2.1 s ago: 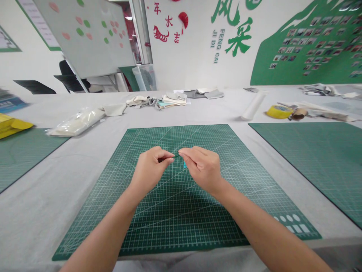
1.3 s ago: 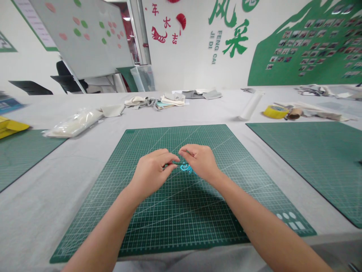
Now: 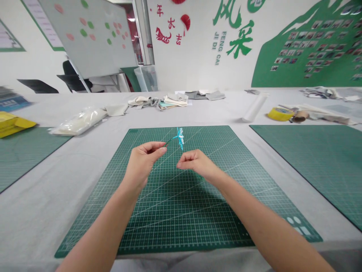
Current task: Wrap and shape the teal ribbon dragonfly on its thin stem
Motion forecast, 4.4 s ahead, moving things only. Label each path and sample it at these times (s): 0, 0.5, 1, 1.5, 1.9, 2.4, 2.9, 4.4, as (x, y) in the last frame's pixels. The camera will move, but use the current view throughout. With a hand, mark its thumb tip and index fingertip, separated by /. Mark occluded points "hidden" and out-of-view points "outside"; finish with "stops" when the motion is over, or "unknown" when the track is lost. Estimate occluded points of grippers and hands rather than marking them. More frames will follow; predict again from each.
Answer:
teal ribbon dragonfly on a thin stem: (179, 138) (178, 142) (189, 168) (197, 178) (195, 158) (159, 130) (137, 124) (142, 122)
left hand: (168, 149)/(166, 145) (166, 150)/(166, 148) (173, 164)/(178, 166) (179, 172)/(181, 175) (176, 162)/(179, 159) (153, 144)/(151, 141) (134, 140)/(133, 137) (142, 141)/(141, 139)
right hand: (177, 166)/(180, 169) (178, 164)/(176, 171) (188, 150)/(183, 154) (186, 148)/(185, 152) (180, 156)/(183, 160) (198, 161)/(199, 164) (225, 155)/(226, 159) (211, 146)/(207, 140)

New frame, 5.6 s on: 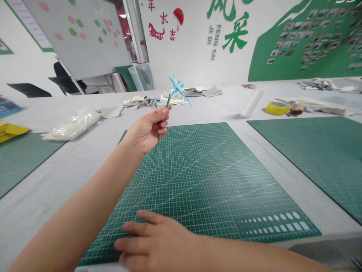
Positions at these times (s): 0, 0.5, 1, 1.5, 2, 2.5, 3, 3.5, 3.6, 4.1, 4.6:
teal ribbon dragonfly on a thin stem: (176, 90) (191, 89) (194, 109) (195, 122) (189, 137) (191, 154) (193, 160) (200, 170) (203, 169) (184, 135) (183, 136)
left hand: (170, 112)/(168, 109) (183, 112)/(182, 110) (187, 127)/(185, 124) (187, 134)/(185, 132) (178, 146)/(179, 144) (179, 151)/(181, 151) (179, 157)/(182, 160) (184, 163)/(187, 167) (185, 162)/(186, 165) (173, 143)/(171, 142) (169, 143)/(170, 143)
right hand: outside/(124, 262) outside/(117, 251) (169, 195)/(174, 199) (188, 142)/(183, 145) (189, 149)/(184, 149) (191, 147)/(186, 148) (192, 143)/(187, 146) (190, 144)/(190, 146) (189, 144)/(189, 146) (182, 153)/(183, 156) (183, 155)/(178, 158)

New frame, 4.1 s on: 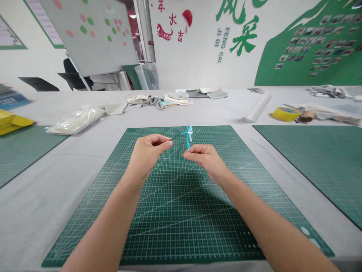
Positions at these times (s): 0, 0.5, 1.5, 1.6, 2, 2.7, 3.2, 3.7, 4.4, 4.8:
teal ribbon dragonfly on a thin stem: (188, 135) (186, 137) (200, 171) (203, 171) (194, 138) (190, 142) (194, 163) (198, 171) (194, 173) (187, 171)
left hand: (175, 143)/(173, 142) (171, 143)/(172, 144) (184, 164)/(188, 168) (185, 164)/(188, 168) (178, 145)/(177, 145) (174, 146)/(176, 147) (180, 158)/(184, 162) (183, 163)/(187, 169) (179, 164)/(183, 169) (175, 162)/(178, 168)
right hand: (184, 154)/(185, 157) (185, 157)/(179, 159) (194, 144)/(193, 148) (193, 145)/(193, 149) (188, 151)/(189, 154) (190, 153)/(184, 158) (194, 148)/(188, 152) (195, 146)/(190, 151) (191, 149)/(192, 154) (191, 150)/(191, 155)

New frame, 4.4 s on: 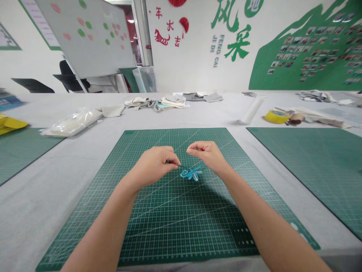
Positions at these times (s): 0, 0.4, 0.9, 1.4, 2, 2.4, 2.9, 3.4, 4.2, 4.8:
teal ribbon dragonfly on a thin stem: (191, 173) (183, 171) (195, 151) (182, 137) (189, 146) (189, 166) (193, 170) (196, 149) (182, 137) (188, 161)
left hand: (176, 165)/(179, 170) (172, 163)/(175, 168) (178, 154)/(177, 155) (171, 145)/(171, 141) (174, 151)/(176, 151) (178, 161)/(183, 163) (179, 164)/(184, 166) (179, 154)/(181, 150) (171, 146)/(170, 142) (177, 157)/(179, 157)
right hand: (187, 150)/(188, 155) (188, 151)/(188, 156) (184, 154)/(185, 158) (176, 160)/(176, 166) (186, 155)/(180, 156) (189, 150)/(183, 153) (187, 149)/(186, 154) (184, 155)/(186, 158) (181, 158)/(177, 160) (190, 151)/(184, 152)

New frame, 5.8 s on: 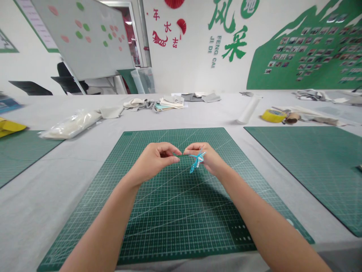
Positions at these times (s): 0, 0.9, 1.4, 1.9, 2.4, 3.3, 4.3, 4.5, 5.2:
teal ribbon dragonfly on a thin stem: (196, 160) (179, 137) (184, 156) (188, 167) (191, 168) (180, 136) (189, 166) (192, 171) (193, 172)
left hand: (179, 159)/(181, 157) (169, 146)/(168, 142) (174, 154)/(176, 154) (176, 162)/(181, 165) (178, 164)/(182, 167) (170, 146)/(168, 143) (177, 162)/(181, 163) (179, 164)/(183, 167) (180, 166)/(186, 168)
right hand: (184, 153)/(185, 155) (178, 154)/(176, 158) (186, 150)/(180, 152) (186, 148)/(181, 151) (184, 152)/(184, 156) (179, 159)/(177, 163) (187, 148)/(181, 150) (187, 147)/(182, 150) (184, 154)/(183, 157)

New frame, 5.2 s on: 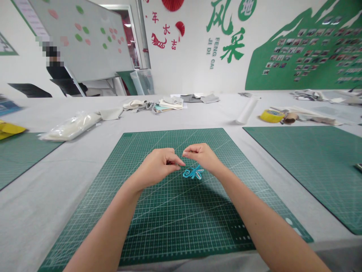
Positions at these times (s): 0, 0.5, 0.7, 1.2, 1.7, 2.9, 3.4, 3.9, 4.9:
teal ribbon dragonfly on a thin stem: (192, 172) (181, 138) (178, 138) (181, 156) (195, 172) (179, 139) (186, 161) (192, 170) (184, 165)
left hand: (180, 166)/(186, 169) (171, 149)/(169, 144) (170, 148)/(167, 144) (172, 155)/(176, 153) (180, 167)/(183, 170) (169, 147)/(168, 144) (174, 158)/(178, 158) (178, 165)/(183, 168) (175, 157)/(179, 159)
right hand: (183, 155)/(183, 157) (180, 160)/(181, 163) (179, 160)/(179, 164) (183, 153)/(182, 159) (187, 148)/(184, 152) (180, 158)/(179, 163) (185, 151)/(180, 156) (185, 149)/(182, 154) (180, 157)/(176, 162)

